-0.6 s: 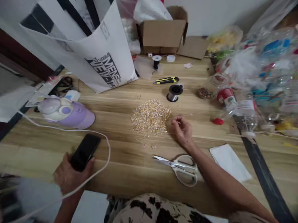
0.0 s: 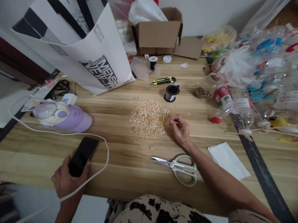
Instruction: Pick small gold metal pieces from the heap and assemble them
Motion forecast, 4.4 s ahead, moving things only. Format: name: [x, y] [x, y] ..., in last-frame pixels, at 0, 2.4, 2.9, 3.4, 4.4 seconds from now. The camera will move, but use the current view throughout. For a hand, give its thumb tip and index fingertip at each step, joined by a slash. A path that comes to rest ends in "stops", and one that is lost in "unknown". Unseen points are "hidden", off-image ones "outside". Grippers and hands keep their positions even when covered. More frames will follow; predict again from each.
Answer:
black smartphone: [83, 156] hidden [84, 164] stops

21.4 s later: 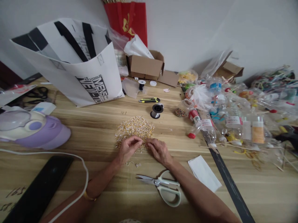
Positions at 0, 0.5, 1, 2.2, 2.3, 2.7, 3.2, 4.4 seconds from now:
left hand: [143, 142]/[143, 144] [143, 142]/[142, 144] [144, 142]/[143, 144] [145, 146]/[144, 148] [144, 146]/[144, 148] [144, 146]/[143, 148] [144, 149]/[146, 151] [141, 157]/[141, 158]
right hand: [149, 145]/[145, 143] [149, 146]/[146, 146] [149, 147]/[149, 150] [148, 148]/[147, 148] [148, 148]/[147, 148] [148, 148]/[145, 143] [149, 149]/[146, 150] [155, 149]/[153, 150]

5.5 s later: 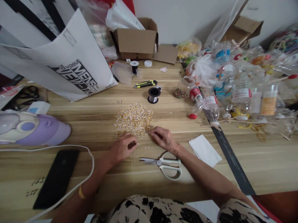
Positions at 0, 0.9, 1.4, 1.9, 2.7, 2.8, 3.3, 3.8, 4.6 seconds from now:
small gold beaded piece on thin wire: [136, 144] [141, 144] [142, 142] [142, 141] [141, 140] [141, 141] [143, 142] [143, 142] [144, 139]
left hand: [137, 144]/[136, 146] [140, 145]/[141, 144] [138, 145]/[141, 141] [131, 146]/[133, 146] [122, 144]/[129, 143] [120, 144]/[127, 143] [144, 149]/[143, 151] [142, 153]/[141, 157] [143, 142]/[146, 140]
right hand: [152, 134]/[150, 136] [143, 147]/[142, 149] [145, 143]/[145, 145] stops

